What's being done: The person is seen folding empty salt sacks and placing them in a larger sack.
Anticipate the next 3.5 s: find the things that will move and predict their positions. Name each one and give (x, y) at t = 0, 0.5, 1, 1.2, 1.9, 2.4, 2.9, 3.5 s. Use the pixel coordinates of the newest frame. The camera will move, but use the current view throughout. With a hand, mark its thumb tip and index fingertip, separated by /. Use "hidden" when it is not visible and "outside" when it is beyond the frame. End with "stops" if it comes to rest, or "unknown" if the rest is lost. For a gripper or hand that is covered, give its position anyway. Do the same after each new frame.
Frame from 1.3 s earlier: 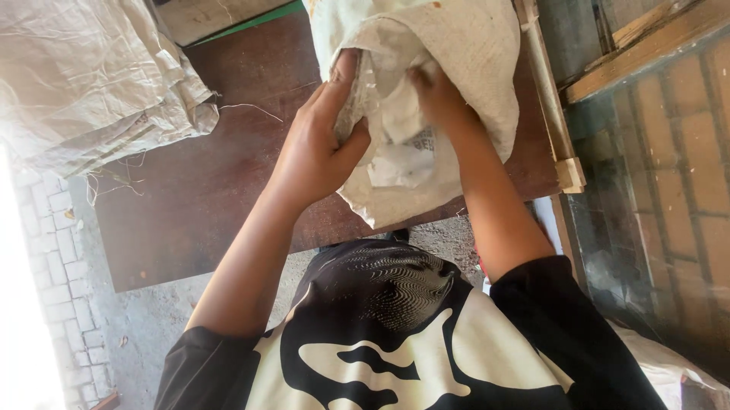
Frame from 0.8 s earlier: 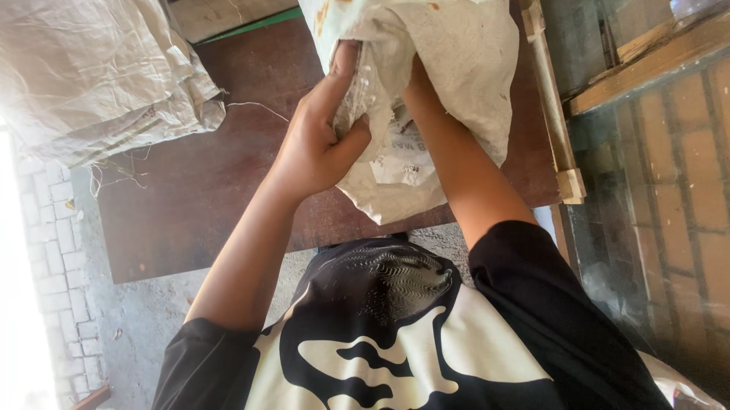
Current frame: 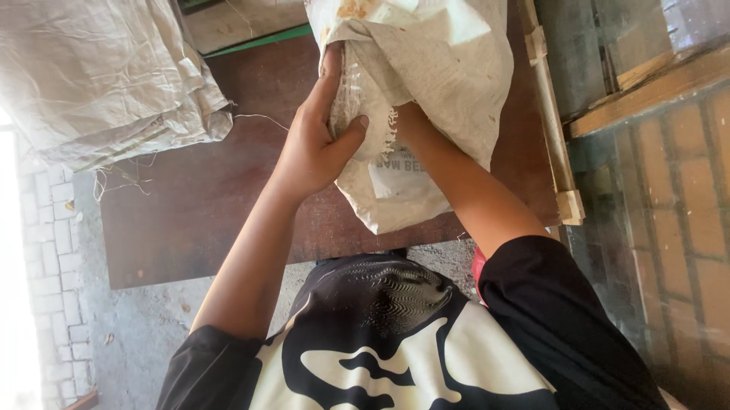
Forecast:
large white sack with rust stains: (416, 74) (428, 76) (420, 75) (413, 86) (401, 101) (413, 68) (460, 58) (460, 58)
left hand: (361, 117)/(334, 42) (344, 161)/(350, 83) (365, 134)/(349, 61) (378, 168)/(381, 124) (383, 224)/(399, 213) (282, 207)/(289, 192) (239, 190)/(241, 175) (127, 114)/(102, 99)
right hand: (359, 51)/(341, 53) (350, 59)/(334, 53) (393, 125)/(387, 113) (411, 166)/(406, 147) (380, 189)/(383, 156) (381, 186)/(382, 176) (341, 228)/(339, 192) (348, 232)/(343, 183)

